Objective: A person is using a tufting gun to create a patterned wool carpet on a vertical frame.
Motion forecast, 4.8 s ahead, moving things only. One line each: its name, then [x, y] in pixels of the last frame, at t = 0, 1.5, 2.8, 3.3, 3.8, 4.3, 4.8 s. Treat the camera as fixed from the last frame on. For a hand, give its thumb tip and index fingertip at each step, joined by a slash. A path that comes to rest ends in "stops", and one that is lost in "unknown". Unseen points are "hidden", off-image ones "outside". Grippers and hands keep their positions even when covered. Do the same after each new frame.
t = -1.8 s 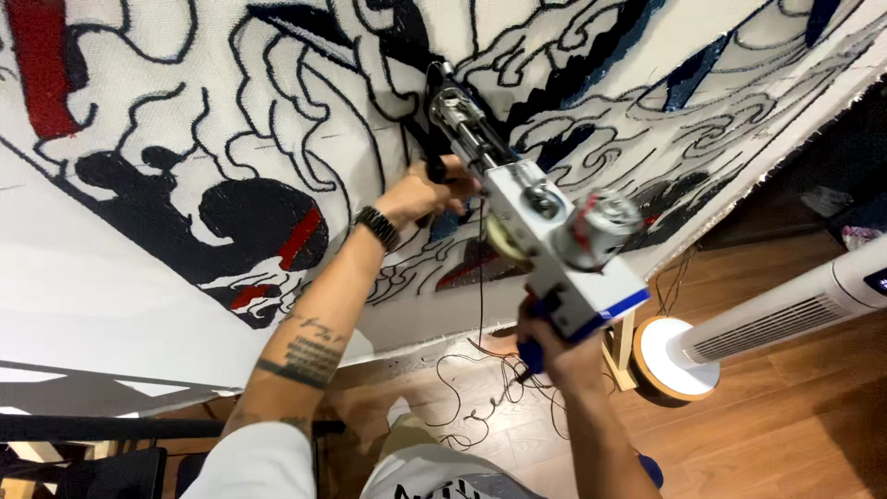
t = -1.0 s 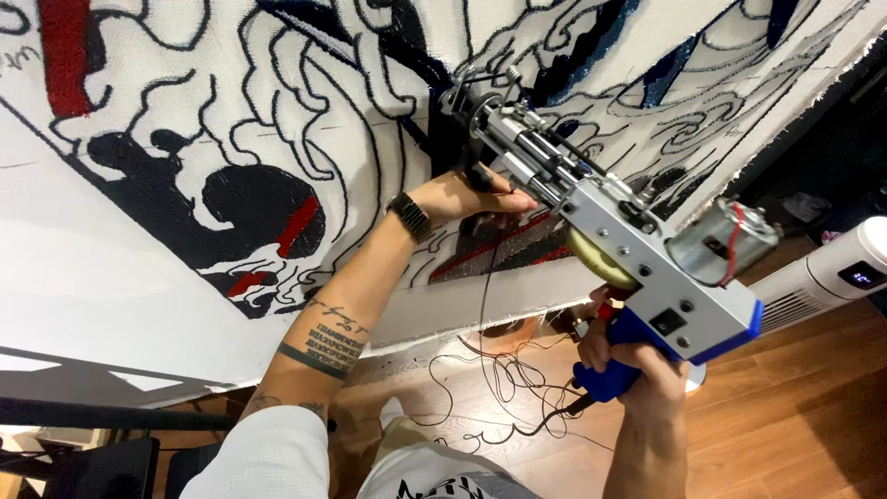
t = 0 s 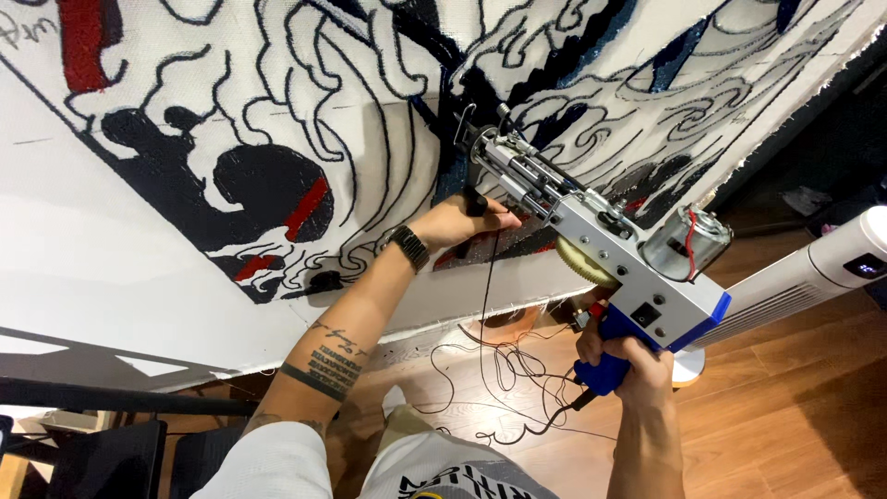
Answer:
silver and blue tufting gun: [607, 249] [528, 229] [483, 204] [487, 193] [493, 182] [501, 173] [597, 201]
left hand: [518, 220]/[518, 218] [456, 201]/[442, 208] [410, 130]/[389, 159] [411, 116]/[387, 147] [414, 105]/[387, 137] [416, 106]/[390, 136] [526, 173]/[506, 174]
right hand: [605, 352]/[585, 308] [521, 311]/[517, 287] [473, 279]/[477, 286] [476, 273]/[483, 281] [480, 267]/[490, 266] [490, 259]/[499, 258] [590, 298]/[572, 254]

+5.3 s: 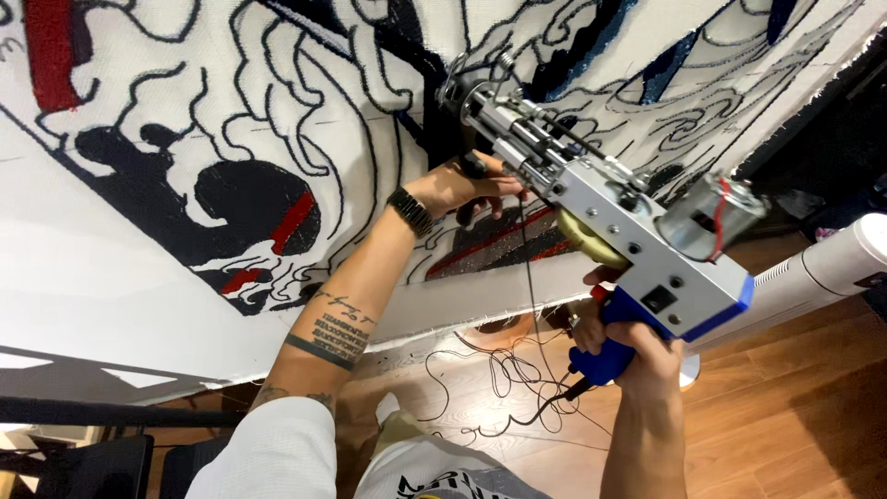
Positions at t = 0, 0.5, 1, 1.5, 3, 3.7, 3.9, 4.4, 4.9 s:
silver and blue tufting gun: [615, 230] [615, 250] [601, 253] [547, 248] [469, 215] [471, 201] [473, 197] [476, 185] [484, 169]
left hand: [521, 187]/[526, 183] [516, 228]/[520, 223] [504, 238]/[510, 229] [455, 217]/[435, 238] [394, 159]/[378, 170] [390, 138]/[370, 153] [390, 135]/[371, 150] [390, 122]/[368, 142] [391, 108]/[367, 129]
right hand: [608, 335]/[591, 279] [613, 360]/[590, 298] [604, 354]/[577, 295] [544, 346]/[537, 307] [465, 295]/[470, 293] [465, 285]/[473, 284] [463, 279]/[475, 280] [468, 273]/[482, 270] [471, 261]/[482, 258]

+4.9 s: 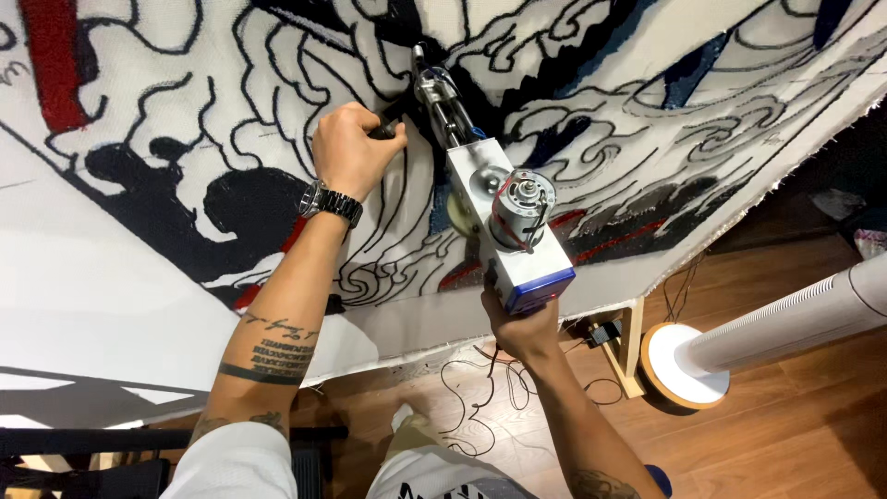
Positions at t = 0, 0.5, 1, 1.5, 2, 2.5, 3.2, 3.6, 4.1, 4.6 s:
silver and blue tufting gun: [493, 191] [530, 206] [622, 264] [635, 283] [616, 278] [602, 278] [555, 267] [545, 262] [480, 251] [469, 236]
left hand: [396, 130]/[371, 152] [454, 154]/[433, 177] [532, 227]/[531, 219] [526, 257]/[527, 241] [506, 261]/[504, 246] [495, 263]/[494, 248] [464, 232]/[444, 253] [462, 232]/[439, 250] [408, 195]/[396, 209] [398, 171]/[372, 189]
right hand: [480, 289]/[492, 286] [512, 301]/[515, 305] [615, 380]/[597, 315] [640, 417]/[616, 340] [619, 401]/[598, 343] [610, 393]/[586, 340] [559, 374]/[547, 325] [548, 365]/[539, 325] [471, 332]/[488, 322] [460, 324]/[466, 331]

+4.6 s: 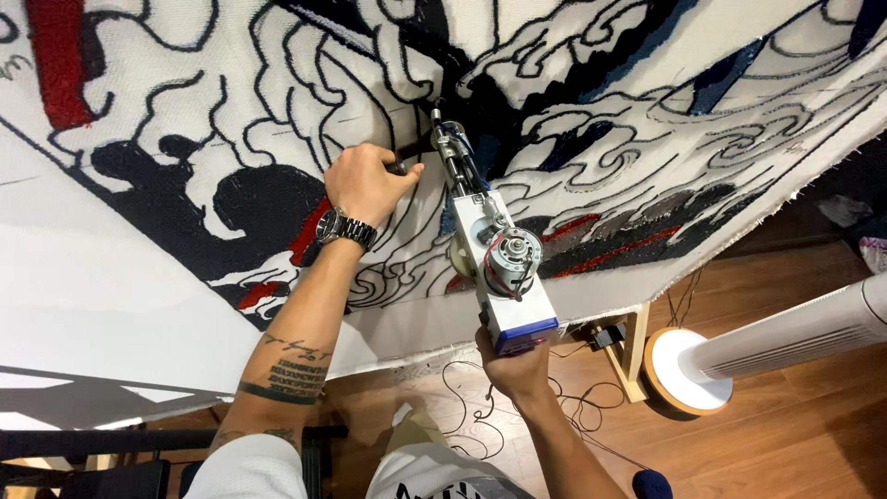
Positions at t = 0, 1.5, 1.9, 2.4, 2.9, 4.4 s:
silver and blue tufting gun: [489, 238] [497, 215] [504, 199] [558, 222] [633, 265] [576, 281]
left hand: [417, 169]/[389, 188] [418, 137]/[382, 161] [423, 121]/[382, 148] [498, 189]/[479, 180] [542, 227]/[537, 233] [478, 227]/[457, 252]
right hand: [478, 328]/[484, 335] [482, 311]/[493, 318] [490, 304]/[500, 312] [541, 327]/[540, 295] [628, 381]/[611, 325] [574, 395]/[569, 349]

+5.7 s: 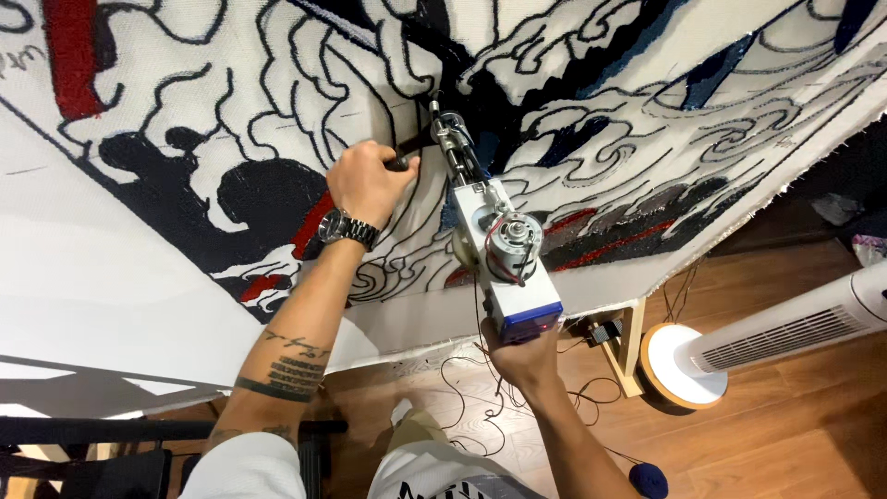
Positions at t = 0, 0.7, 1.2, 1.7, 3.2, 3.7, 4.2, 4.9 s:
silver and blue tufting gun: [491, 230] [490, 213] [497, 198] [501, 185] [658, 273] [615, 268] [597, 258] [560, 244]
left hand: [413, 164]/[396, 173] [410, 138]/[384, 160] [413, 121]/[384, 148] [411, 111]/[385, 138] [547, 229]/[543, 234] [520, 244]/[519, 239] [516, 237]/[513, 235] [485, 223]/[481, 220]
right hand: [478, 319]/[485, 317] [475, 305]/[488, 305] [484, 297]/[495, 299] [493, 292]/[502, 295] [666, 382]/[650, 329] [625, 376]/[604, 330] [607, 364]/[589, 324] [554, 340]/[548, 314]

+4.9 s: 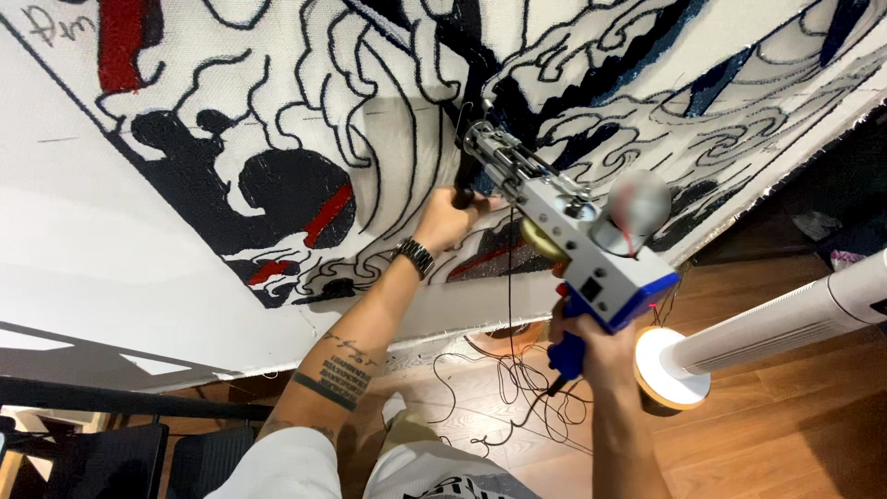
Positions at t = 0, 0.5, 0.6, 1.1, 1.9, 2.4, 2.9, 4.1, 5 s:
silver and blue tufting gun: [568, 233] [500, 219] [494, 216] [491, 212] [499, 196] [507, 183] [520, 171] [669, 239] [627, 257]
left hand: [496, 212]/[492, 210] [431, 159]/[416, 158] [425, 150]/[412, 147] [419, 143]/[403, 142] [425, 123]/[404, 129] [422, 103]/[405, 114] [435, 95]/[411, 114] [558, 207]/[551, 206] [521, 240]/[520, 227]
right hand: [561, 322]/[556, 298] [487, 310]/[499, 294] [474, 300]/[484, 297] [475, 295]/[479, 296] [480, 286]/[488, 286] [487, 276]/[498, 272] [496, 267]/[512, 280] [662, 347]/[639, 291] [633, 375]/[611, 311]

